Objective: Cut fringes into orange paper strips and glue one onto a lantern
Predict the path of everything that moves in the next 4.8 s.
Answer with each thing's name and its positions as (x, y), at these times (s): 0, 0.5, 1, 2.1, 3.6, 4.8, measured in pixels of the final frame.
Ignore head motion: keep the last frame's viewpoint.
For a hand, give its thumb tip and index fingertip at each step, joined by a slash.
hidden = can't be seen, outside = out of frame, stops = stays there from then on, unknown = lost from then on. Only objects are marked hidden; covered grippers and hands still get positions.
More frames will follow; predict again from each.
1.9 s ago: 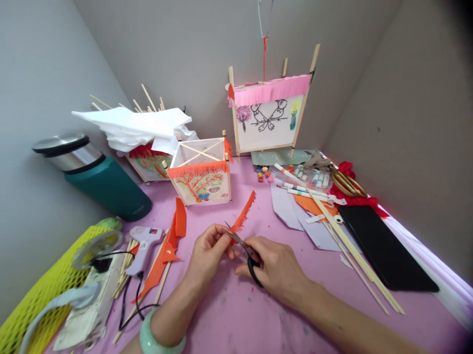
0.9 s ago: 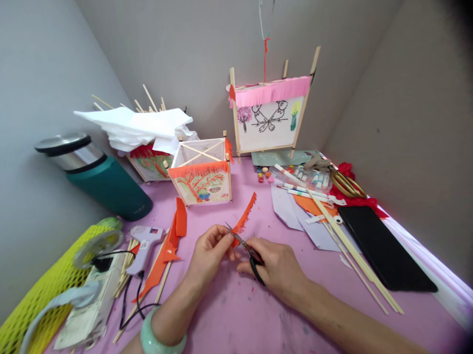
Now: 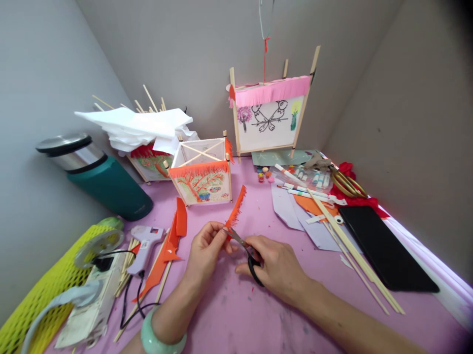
fringed orange paper strip: (236, 211) (238, 212) (238, 211) (243, 219) (233, 209) (233, 210)
left hand: (228, 228)/(228, 231) (229, 229)/(228, 232) (229, 229)/(228, 233) (237, 234)/(233, 238) (225, 226)/(223, 228) (226, 225)/(223, 229)

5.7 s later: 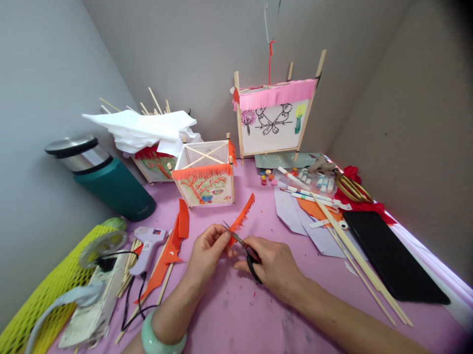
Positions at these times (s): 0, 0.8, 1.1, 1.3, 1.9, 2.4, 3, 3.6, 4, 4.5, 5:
fringed orange paper strip: (241, 218) (221, 205) (222, 205) (224, 205) (228, 209) (233, 218) (233, 222) (219, 213) (224, 217) (225, 215) (228, 219)
black-handled scissors: (246, 249) (251, 250) (253, 249) (254, 247) (261, 261) (255, 237) (267, 233) (286, 224) (285, 216) (255, 242) (254, 244)
left hand: (232, 232)/(229, 237) (218, 221)/(217, 226) (216, 221)/(215, 226) (218, 222)/(216, 225) (221, 225)/(216, 227) (225, 232)/(221, 233) (226, 236)/(223, 235) (214, 227)/(211, 230) (218, 230)/(216, 232) (220, 227)/(217, 231) (220, 225)/(219, 233)
right hand: (235, 264)/(244, 254) (243, 267)/(249, 257) (243, 265)/(249, 253) (242, 267)/(248, 249) (247, 293)/(238, 240) (249, 251)/(251, 222) (261, 247)/(265, 222) (280, 227)/(270, 213) (267, 224)/(275, 206) (245, 253)/(247, 238) (245, 254)/(244, 238)

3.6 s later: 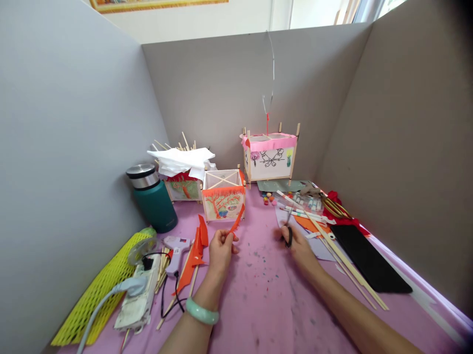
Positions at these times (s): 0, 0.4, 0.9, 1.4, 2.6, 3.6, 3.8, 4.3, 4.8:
black-handled scissors: (287, 227) (287, 224) (265, 246) (265, 248) (256, 257) stops
left hand: (234, 233)/(231, 236) (237, 236)/(234, 238) (240, 232)/(236, 236) (241, 229)/(239, 237) (234, 228)/(233, 233) (241, 234)/(242, 239) stops
right hand: (284, 227)/(276, 222) (275, 229)/(279, 218) (259, 253)/(259, 244) (259, 255)/(256, 244) (255, 278)/(255, 263) (252, 266)/(253, 256) stops

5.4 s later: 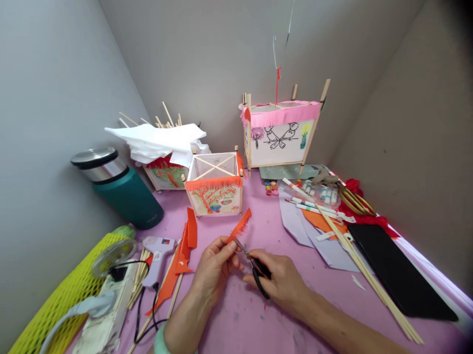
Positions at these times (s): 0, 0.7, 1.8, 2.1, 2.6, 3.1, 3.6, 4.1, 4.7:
fringed orange paper strip: (240, 225) (243, 228) (247, 231) (248, 233) (248, 232) (247, 233) (240, 226) stops

